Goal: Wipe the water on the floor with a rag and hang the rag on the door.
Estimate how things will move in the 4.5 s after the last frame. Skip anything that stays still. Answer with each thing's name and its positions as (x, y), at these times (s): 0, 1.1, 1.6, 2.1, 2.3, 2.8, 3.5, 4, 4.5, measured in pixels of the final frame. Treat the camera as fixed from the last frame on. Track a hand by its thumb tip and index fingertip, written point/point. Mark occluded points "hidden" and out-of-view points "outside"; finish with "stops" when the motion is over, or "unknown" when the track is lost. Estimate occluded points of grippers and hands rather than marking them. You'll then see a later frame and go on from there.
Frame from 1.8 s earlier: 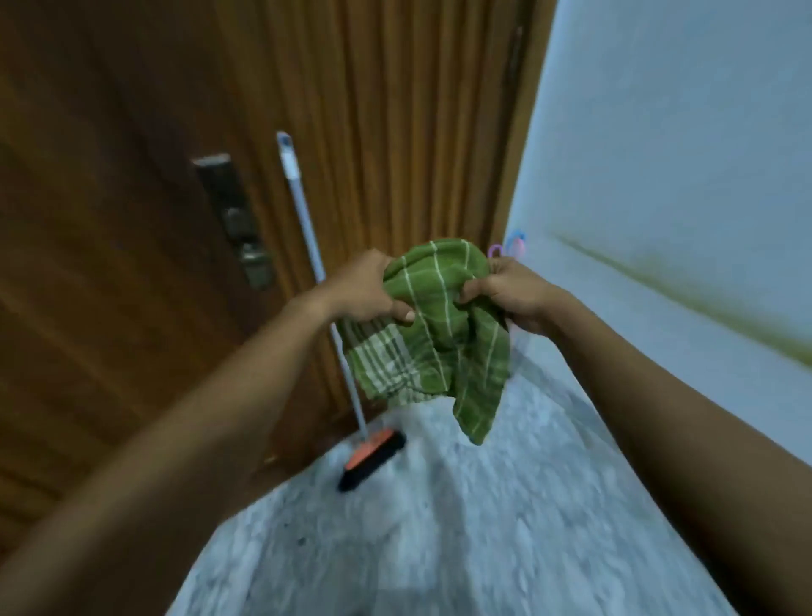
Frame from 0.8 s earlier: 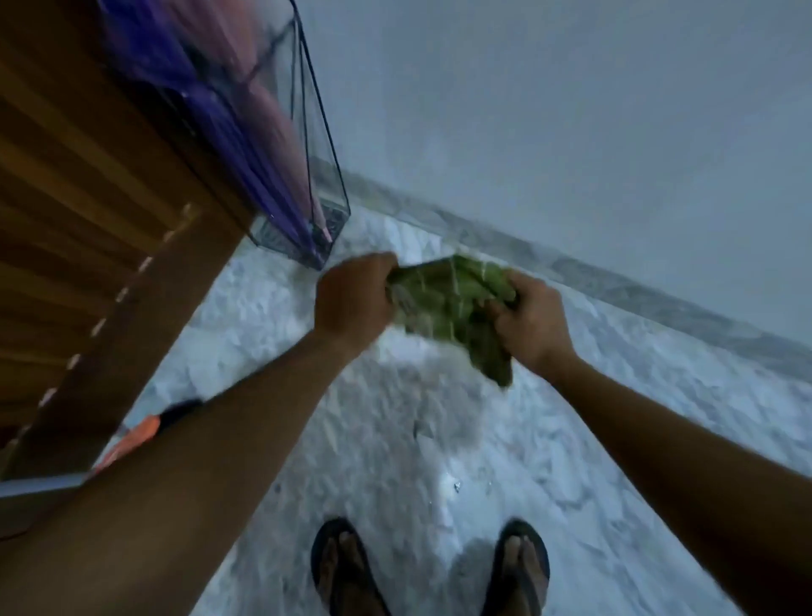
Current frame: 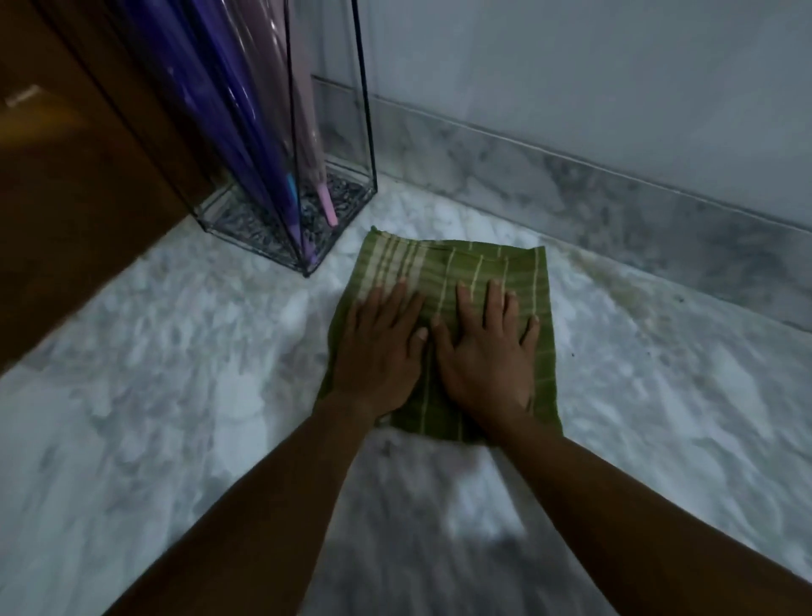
green plaid rag: (440, 324) outside outside outside outside outside (589, 585) (306, 598) outside
left hand: (421, 328)/(416, 289) outside outside outside outside outside outside/(546, 528) outside/(265, 562) outside
right hand: (438, 318)/(464, 282) outside outside outside outside outside (598, 591)/(627, 511) outside/(321, 547) outside

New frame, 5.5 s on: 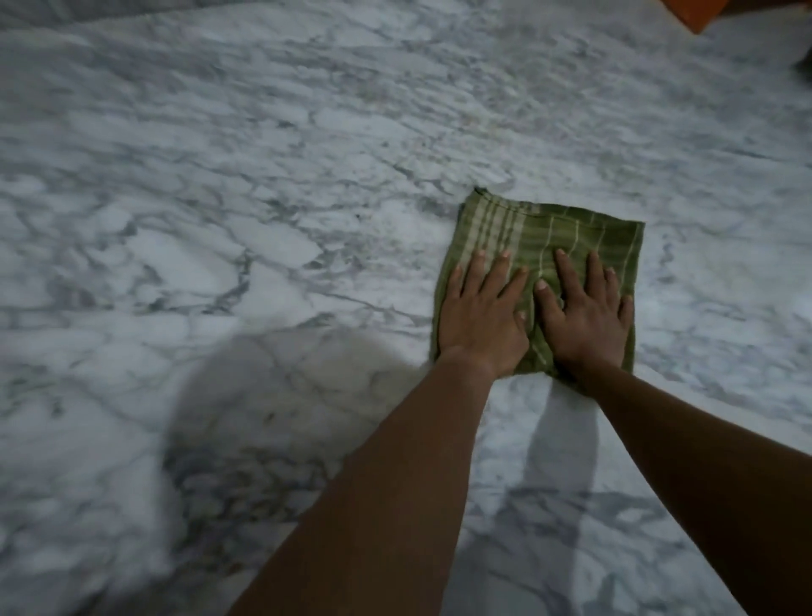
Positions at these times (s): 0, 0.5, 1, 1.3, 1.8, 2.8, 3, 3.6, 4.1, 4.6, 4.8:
green plaid rag: (535, 279) (283, 415) outside outside (78, 588) (625, 339) (575, 343) hidden hidden hidden hidden
left hand: (521, 308)/(522, 265) (262, 442)/(272, 391) outside outside outside (599, 363)/(599, 329) (544, 331)/(550, 306) unknown
right hand: (543, 285)/(562, 254) (294, 421)/(331, 361) outside outside (123, 614)/(78, 561) (620, 340)/(611, 321) (580, 287)/(576, 311) unknown

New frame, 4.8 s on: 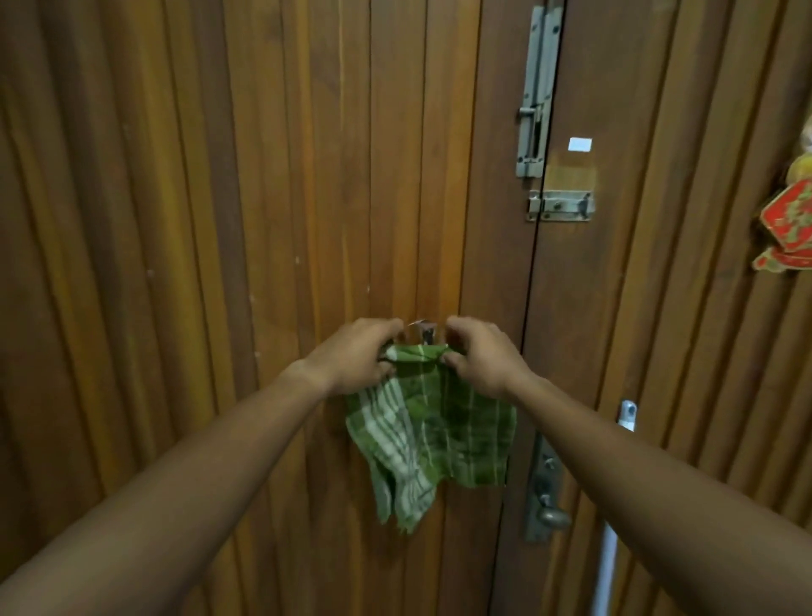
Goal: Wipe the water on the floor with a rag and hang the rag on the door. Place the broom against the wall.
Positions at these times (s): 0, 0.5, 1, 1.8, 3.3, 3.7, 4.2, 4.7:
green plaid rag: (429, 425) (427, 424) (419, 407) (400, 397) hidden hidden hidden hidden
left hand: (395, 369)/(411, 340) (391, 383)/(415, 356) (432, 461)/(412, 424) (604, 594)/(610, 592) unknown
right hand: (440, 356)/(439, 341) (445, 365)/(440, 359) (467, 424)/(460, 416) (628, 512)/(623, 511) unknown

